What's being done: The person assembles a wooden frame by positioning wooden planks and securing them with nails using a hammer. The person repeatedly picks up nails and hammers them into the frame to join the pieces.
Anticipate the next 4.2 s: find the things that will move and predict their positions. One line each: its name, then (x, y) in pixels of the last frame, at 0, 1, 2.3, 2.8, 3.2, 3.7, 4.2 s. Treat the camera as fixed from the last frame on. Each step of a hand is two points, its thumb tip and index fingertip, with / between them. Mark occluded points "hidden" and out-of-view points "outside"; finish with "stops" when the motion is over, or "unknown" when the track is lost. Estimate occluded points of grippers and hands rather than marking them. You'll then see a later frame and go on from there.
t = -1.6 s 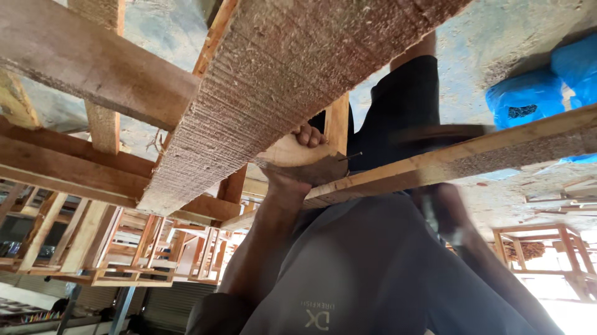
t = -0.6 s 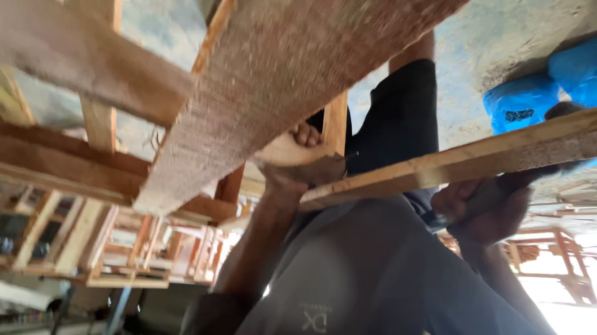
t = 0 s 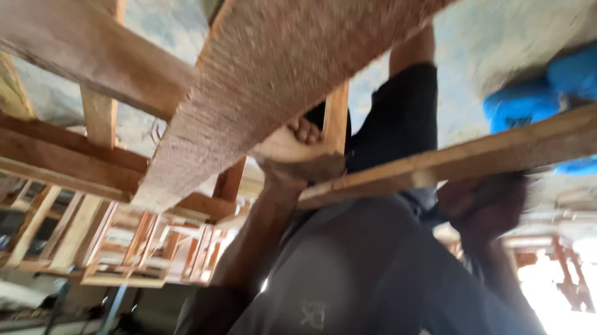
hammer with wooden handle: (499, 186) hidden (529, 138) (450, 199) (440, 204) (445, 194) (445, 198)
left hand: (259, 135)/(293, 128) (261, 125)/(293, 126) (252, 167)/(258, 148) (426, 244)/(429, 229) (484, 205)/(500, 194) (473, 208)/(478, 198) (475, 187)/(477, 175)
right hand: (470, 191)/(436, 171) (406, 196)/(404, 178) (536, 124)/(513, 148) (457, 193)/(437, 206) (443, 208)/(425, 208) (445, 201)/(428, 206) (449, 201)/(431, 204)

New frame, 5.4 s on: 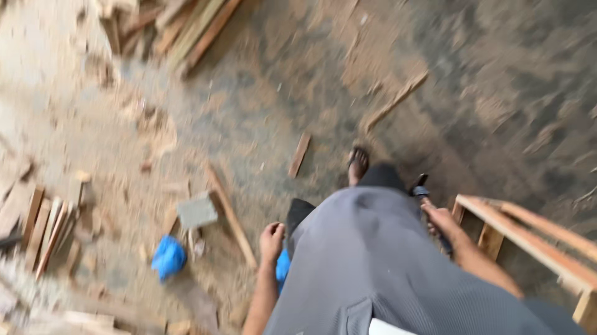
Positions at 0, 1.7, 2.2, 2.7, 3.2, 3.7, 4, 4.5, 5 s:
hammer with wooden handle: (428, 207) outside outside outside outside outside outside (288, 57) (271, 105)
handful of nails: hidden hidden hidden hidden hidden outside outside outside (393, 61)
right hand: (418, 198)/(424, 215) outside outside outside outside outside outside (297, 53)/(282, 41) (282, 106)/(271, 91)

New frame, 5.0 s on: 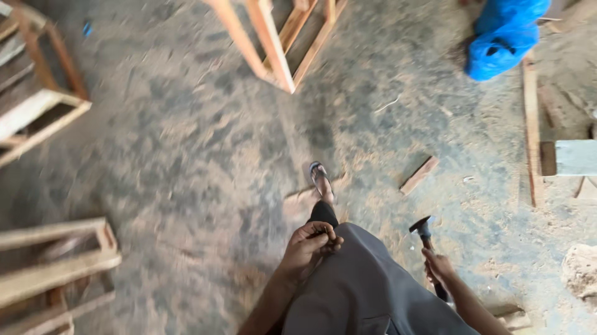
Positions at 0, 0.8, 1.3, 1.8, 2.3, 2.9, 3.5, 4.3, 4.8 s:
hammer with wooden handle: (428, 248) (417, 165) (476, 77) (432, 29) outside outside outside outside outside
handful of nails: (327, 243) hidden hidden hidden hidden hidden hidden outside outside
left hand: (325, 233)/(330, 228) (356, 46)/(356, 49) outside outside outside outside outside outside outside
right hand: (417, 242)/(423, 261) (414, 156)/(404, 175) (469, 71)/(462, 87) (425, 25)/(423, 38) outside outside outside outside outside

